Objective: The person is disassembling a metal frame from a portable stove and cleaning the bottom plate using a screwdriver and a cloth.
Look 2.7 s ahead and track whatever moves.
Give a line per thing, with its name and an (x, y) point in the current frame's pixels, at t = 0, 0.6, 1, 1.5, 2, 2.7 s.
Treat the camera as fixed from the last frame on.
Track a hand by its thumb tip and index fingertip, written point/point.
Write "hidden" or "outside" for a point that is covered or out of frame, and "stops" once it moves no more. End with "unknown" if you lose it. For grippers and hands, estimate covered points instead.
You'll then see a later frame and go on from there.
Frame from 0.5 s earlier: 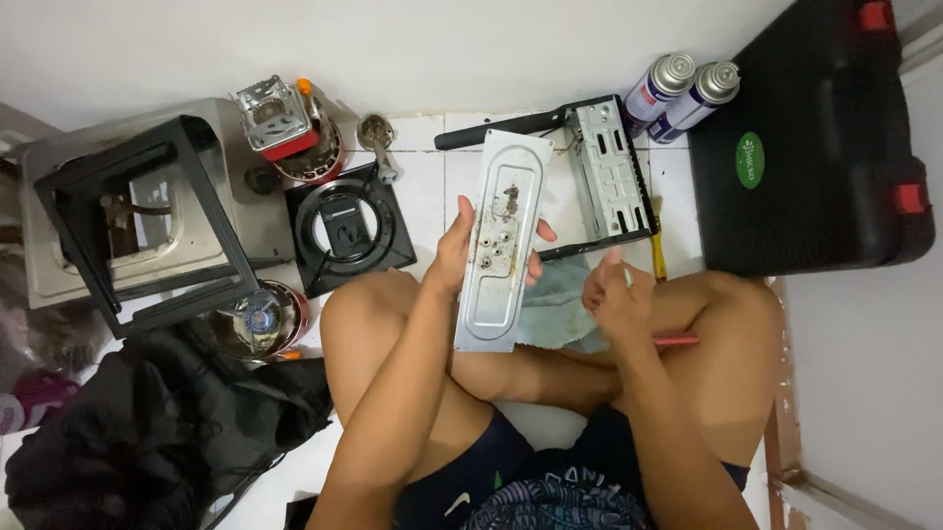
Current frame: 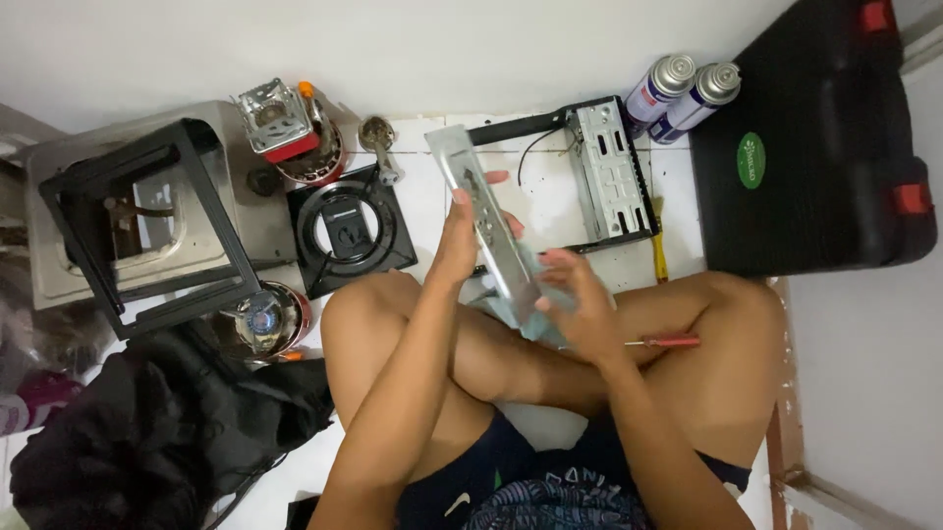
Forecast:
silver metal bottom plate: (485, 228) (568, 206) (558, 216) (548, 208) (461, 173) (420, 175)
left hand: (450, 183)/(500, 172) (502, 202)/(513, 197) (460, 179)/(471, 225) (565, 265)/(547, 234) (488, 208)/(459, 188) (414, 175)/(424, 187)
right hand: (532, 299)/(551, 252) (616, 267)/(556, 247) (606, 269)/(553, 243) (549, 290)/(535, 279) (543, 285)/(534, 267) (520, 299)/(515, 288)

